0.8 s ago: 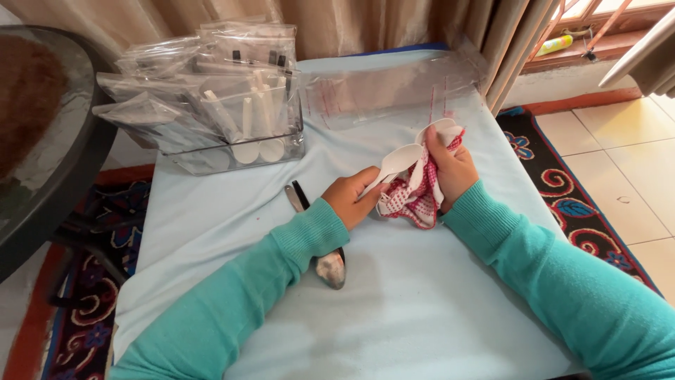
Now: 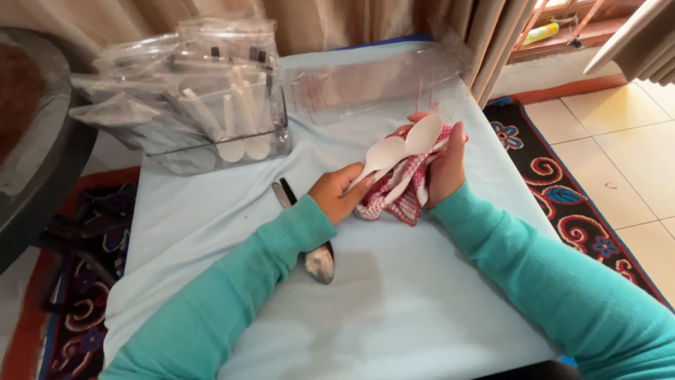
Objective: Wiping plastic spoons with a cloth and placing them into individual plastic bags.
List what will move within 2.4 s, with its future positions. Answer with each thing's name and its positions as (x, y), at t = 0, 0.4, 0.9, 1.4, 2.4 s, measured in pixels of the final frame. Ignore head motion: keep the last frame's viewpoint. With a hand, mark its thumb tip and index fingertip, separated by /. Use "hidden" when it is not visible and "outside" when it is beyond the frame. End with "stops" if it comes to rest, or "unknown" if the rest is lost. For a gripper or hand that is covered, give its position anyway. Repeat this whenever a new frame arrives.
pair of white plastic spoons: (399, 148) (390, 143) (372, 128) (380, 137) (386, 142)
red and white checkered cloth: (401, 188) (392, 195) (373, 189) (361, 183) (361, 185)
left hand: (372, 183)/(369, 191) (372, 180)/(364, 197) (361, 174)/(363, 172) (364, 188)/(365, 175) (365, 191)/(363, 192)
right hand: (451, 122)/(407, 116) (388, 154)/(396, 134) (392, 168)/(379, 160) (367, 185)/(359, 171) (371, 181)/(359, 172)

